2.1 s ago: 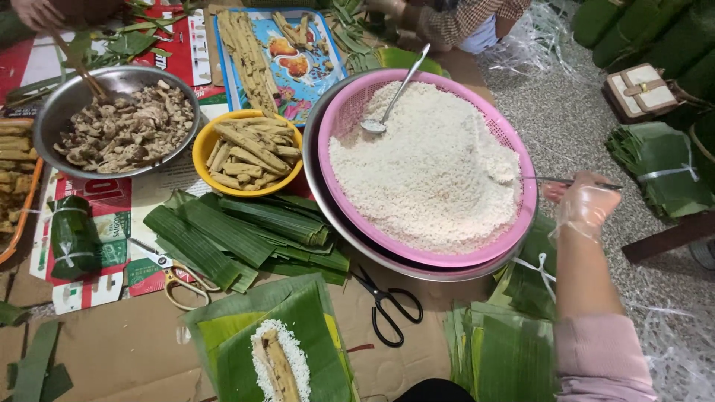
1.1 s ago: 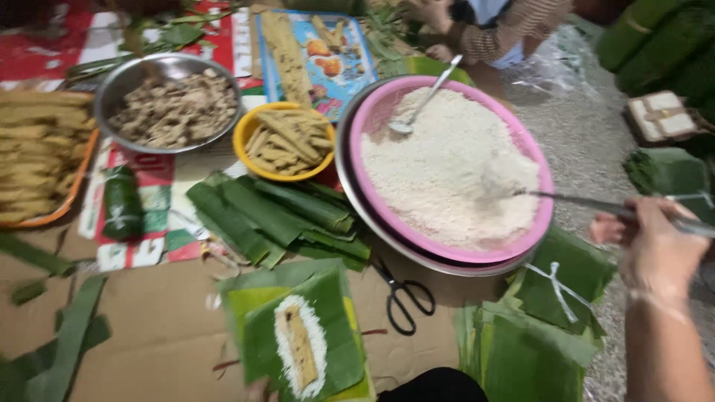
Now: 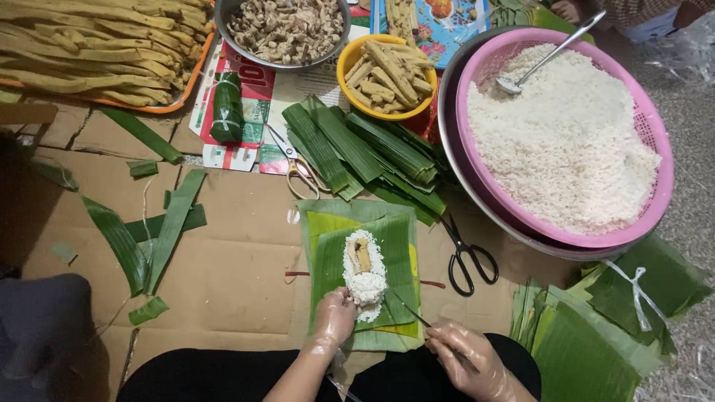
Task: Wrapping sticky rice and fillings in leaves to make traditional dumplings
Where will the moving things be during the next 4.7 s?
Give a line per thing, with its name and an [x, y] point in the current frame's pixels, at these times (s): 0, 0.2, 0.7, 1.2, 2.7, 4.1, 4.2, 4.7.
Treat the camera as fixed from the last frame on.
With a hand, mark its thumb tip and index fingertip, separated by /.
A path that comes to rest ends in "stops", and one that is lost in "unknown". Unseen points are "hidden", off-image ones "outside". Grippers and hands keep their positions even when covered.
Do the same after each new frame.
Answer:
metal ladle with dark handle: [411, 310] [413, 307] [405, 299] [399, 288] [425, 302] [628, 212] stops
left hand: [349, 306]/[352, 294] [350, 306]/[349, 291] [351, 290]/[349, 276] [355, 275]/[353, 259] [347, 279]/[349, 265] [341, 277]/[319, 256] [330, 282]/[307, 278] [329, 280]/[312, 291]
right hand: [432, 342]/[428, 334] [434, 338]/[430, 329] [420, 337]/[420, 326] [418, 337]/[410, 321] [464, 315]/[458, 312] [418, 287]/[427, 299] [416, 283]/[424, 299] [405, 280]/[423, 278]

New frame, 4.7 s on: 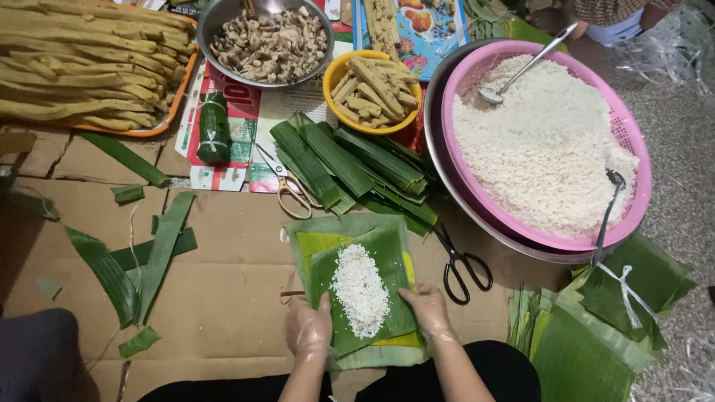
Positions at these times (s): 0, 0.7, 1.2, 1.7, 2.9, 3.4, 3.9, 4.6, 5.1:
banana leaf wrap with rice and filling: [359, 290] [364, 295] [366, 295] [368, 295] [350, 298] [344, 300] [343, 299] [345, 303] [348, 304]
left hand: [324, 296]/[308, 308] [328, 298]/[311, 297] [342, 303]/[324, 296] [354, 294]/[351, 310] [346, 308]/[345, 310] [331, 302]/[334, 310] [332, 301]/[335, 312] [337, 303]/[336, 315] [339, 312]/[340, 298]
right hand: [401, 293]/[418, 289] [415, 293]/[440, 287] [421, 276]/[414, 278] [394, 290]/[387, 281] [356, 306]/[343, 283] [339, 311]/[336, 285] [344, 312]/[333, 285] [355, 323]/[341, 294] [351, 322]/[343, 289]

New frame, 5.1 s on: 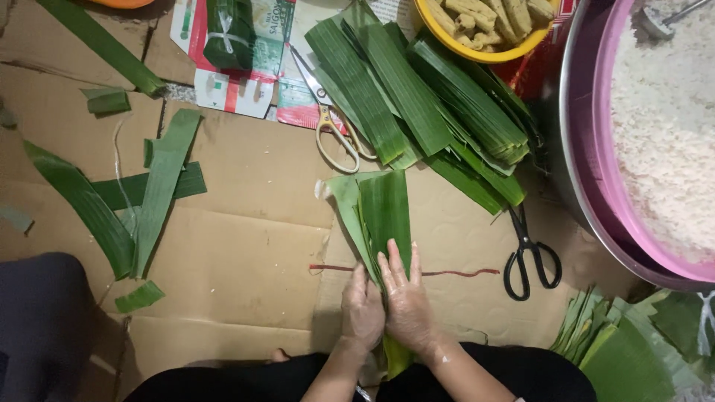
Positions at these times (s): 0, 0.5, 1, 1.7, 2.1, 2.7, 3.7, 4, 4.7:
banana leaf wrap with rice and filling: [383, 274] [390, 267] [394, 266] [396, 272] [398, 268] [393, 268] [399, 268] [401, 269] [402, 273]
red tying string: [430, 272] [430, 272] [430, 272] [430, 272] [430, 272] [404, 268] [357, 273] [379, 250] [382, 256]
left hand: [372, 282]/[372, 262] [380, 290]/[393, 280] [389, 285]/[396, 259] [387, 268]/[384, 249] [408, 269]/[383, 235] [402, 265]/[372, 229] [395, 271]/[376, 228] [399, 277]/[365, 237] [365, 259]/[363, 265]
right hand: [384, 294]/[379, 257] [388, 292]/[386, 250] [388, 299]/[391, 248] [395, 321]/[400, 242] [412, 287]/[415, 226] [415, 278]/[417, 274] [402, 261]/[396, 256] [390, 264]/[384, 258] [383, 271]/[381, 262]

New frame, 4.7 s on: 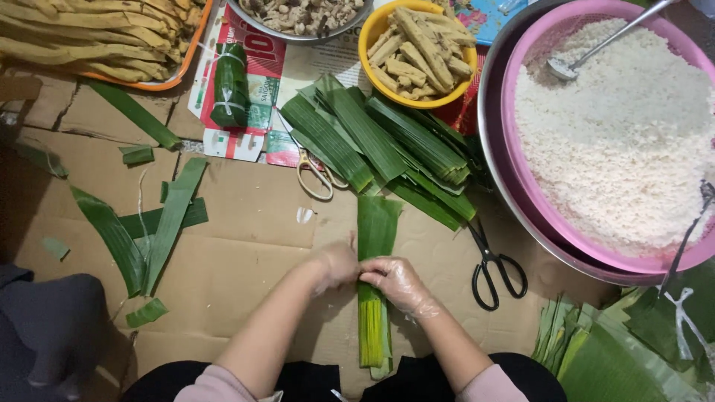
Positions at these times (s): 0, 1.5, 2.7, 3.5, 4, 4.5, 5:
banana leaf wrap with rice and filling: [375, 283] [376, 280] [363, 281] [372, 260] [379, 269] [387, 270] [382, 266]
red tying string: [361, 271] [364, 270] [362, 278] [376, 257] [381, 267] [391, 266] [393, 254]
left hand: [349, 277]/[347, 283] [358, 267]/[354, 259] [353, 266]/[346, 270] [375, 264]/[367, 281] [371, 275]/[367, 293] [375, 274]/[367, 289] [373, 270]/[367, 277]
right hand: [359, 281]/[357, 274] [365, 272]/[374, 270] [371, 286]/[386, 285] [399, 238]/[390, 241] [402, 231]/[403, 237] [423, 239]/[409, 251] [391, 264]/[389, 258]

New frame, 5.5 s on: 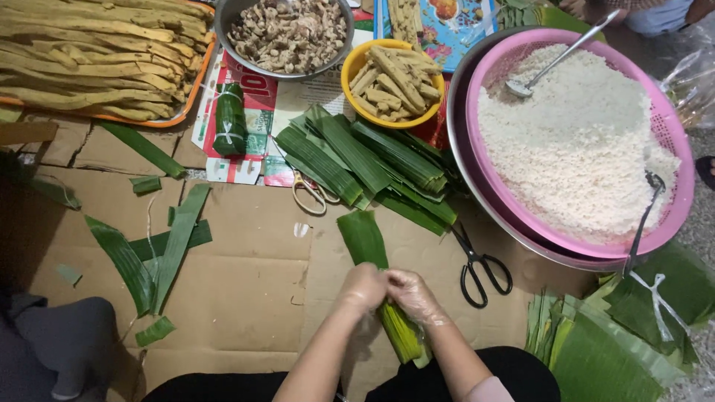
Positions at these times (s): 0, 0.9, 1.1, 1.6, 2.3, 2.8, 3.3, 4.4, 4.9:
banana leaf wrap with rice and filling: [382, 287] [379, 286] [380, 287] [378, 281] [373, 280] [371, 280] [375, 273] [394, 370] [393, 370]
red tying string: [388, 273] [379, 279] [378, 279] [380, 280] [372, 274] [372, 274] [372, 274] hidden hidden
left hand: [387, 278]/[381, 288] [374, 289]/[375, 285] [371, 287]/[380, 276] [368, 289]/[368, 282] [382, 328]/[392, 326] [377, 331]/[392, 334] [375, 329]/[381, 333] [395, 368]/[396, 325] [392, 370]/[398, 340]
right hand: [376, 286]/[379, 284] [385, 277]/[379, 288] [384, 278]/[373, 283] [390, 289]/[398, 287] [368, 295]/[379, 277] [365, 300]/[377, 280] [359, 260]/[399, 238] [397, 330]/[375, 327] [407, 385]/[404, 305]

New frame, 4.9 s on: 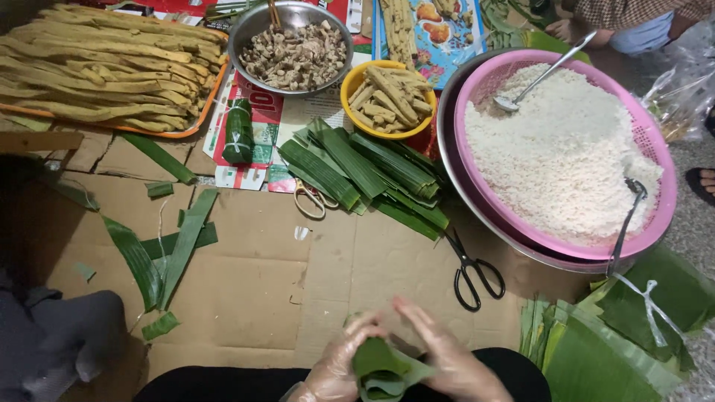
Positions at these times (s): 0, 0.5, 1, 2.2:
banana leaf wrap with rice and filling: [382, 366] [381, 352] [378, 353] [379, 344]
left hand: [382, 367]/[387, 337] [329, 334]/[351, 328] [366, 384]/[323, 316] [378, 351]/[382, 309]
right hand: [395, 380]/[392, 302] [366, 362]/[362, 318] [374, 354]/[362, 324] [467, 292]/[479, 286]

